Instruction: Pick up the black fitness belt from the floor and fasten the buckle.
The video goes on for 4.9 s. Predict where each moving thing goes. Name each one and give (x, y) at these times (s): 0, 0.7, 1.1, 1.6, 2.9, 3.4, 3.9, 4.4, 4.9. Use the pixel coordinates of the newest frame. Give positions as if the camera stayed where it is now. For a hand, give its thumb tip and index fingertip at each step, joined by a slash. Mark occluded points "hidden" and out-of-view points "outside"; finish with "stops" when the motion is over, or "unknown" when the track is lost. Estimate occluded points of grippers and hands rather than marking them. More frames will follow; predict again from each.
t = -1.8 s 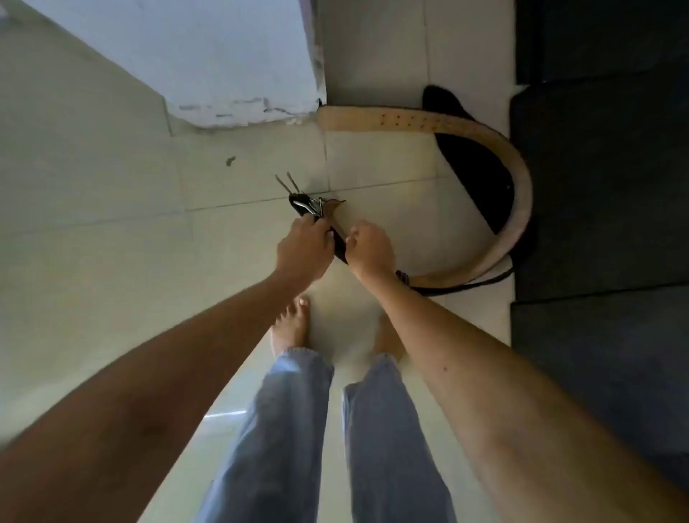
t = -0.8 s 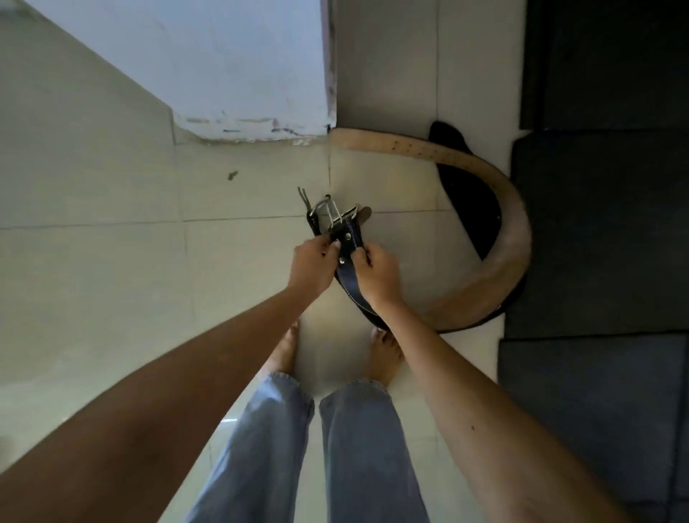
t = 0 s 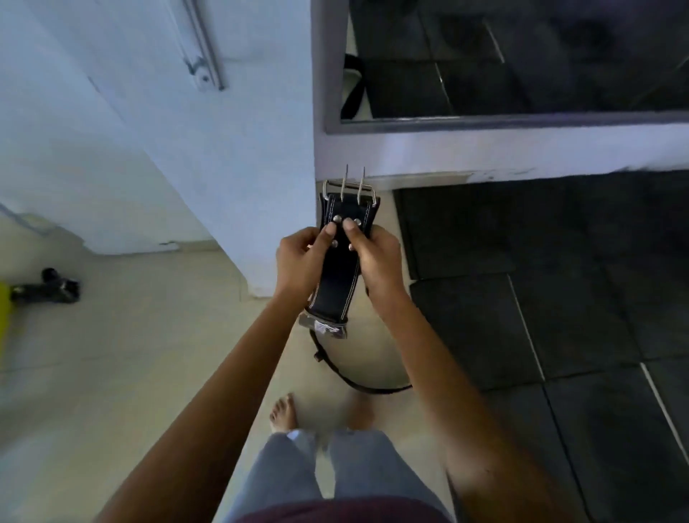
black Rishi Fitness belt with tan lining: (331, 302) (323, 391) hidden outside (350, 452) hidden hidden hidden hidden
left hand: (332, 225)/(335, 246) outside/(355, 33) unknown
right hand: (346, 222)/(343, 236) (322, 197)/(324, 181) outside (416, 59)/(405, 76) outside/(485, 24) unknown

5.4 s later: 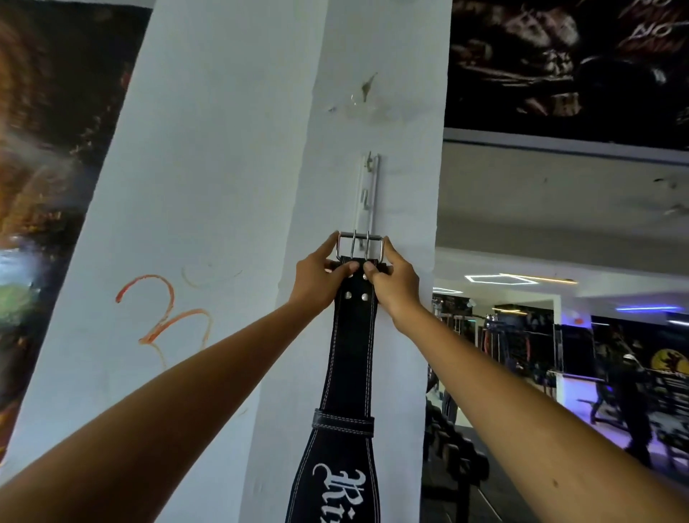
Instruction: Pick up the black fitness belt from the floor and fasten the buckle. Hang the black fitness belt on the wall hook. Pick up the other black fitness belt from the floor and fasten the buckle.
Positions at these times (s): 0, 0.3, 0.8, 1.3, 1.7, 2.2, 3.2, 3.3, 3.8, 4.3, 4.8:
black Rishi Fitness belt with tan lining: (337, 474) (339, 468) (341, 486) outside stops
left hand: (357, 260)/(336, 229) (355, 248)/(335, 219) (347, 269)/(332, 242) (371, 436)/(368, 411) outside outside unknown
right hand: (368, 263)/(388, 235) (368, 247)/(384, 220) (364, 267)/(377, 239) (391, 423)/(396, 403) outside outside unknown

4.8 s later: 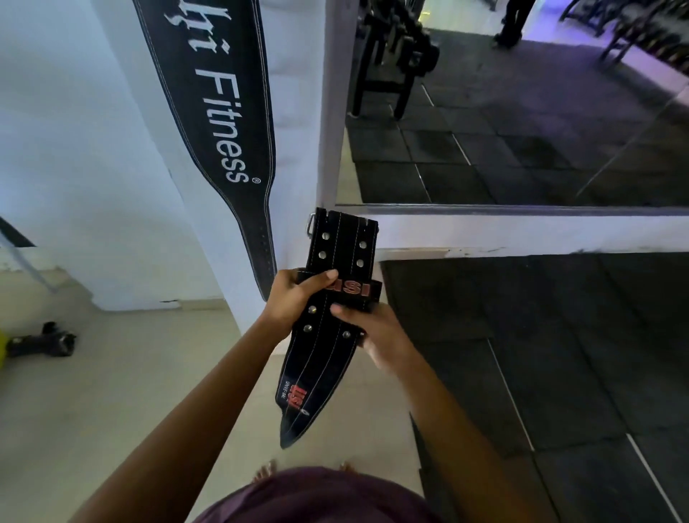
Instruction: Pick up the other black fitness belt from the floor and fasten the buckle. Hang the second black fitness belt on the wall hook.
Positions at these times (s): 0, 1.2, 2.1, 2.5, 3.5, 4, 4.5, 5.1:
black USI belt with red logo: (321, 356) (333, 404) (348, 365) (322, 385) (314, 405) (288, 345) outside outside
left hand: (334, 274)/(336, 283) (331, 276)/(334, 282) (325, 319)/(326, 304) (323, 236)/(321, 227) (309, 256)/(315, 266) (292, 133)/(302, 155) unknown
right hand: (331, 312)/(330, 300) (337, 299)/(337, 289) (341, 281)/(345, 265) (329, 296)/(331, 274) (334, 258)/(329, 261) (337, 150)/(332, 153) unknown

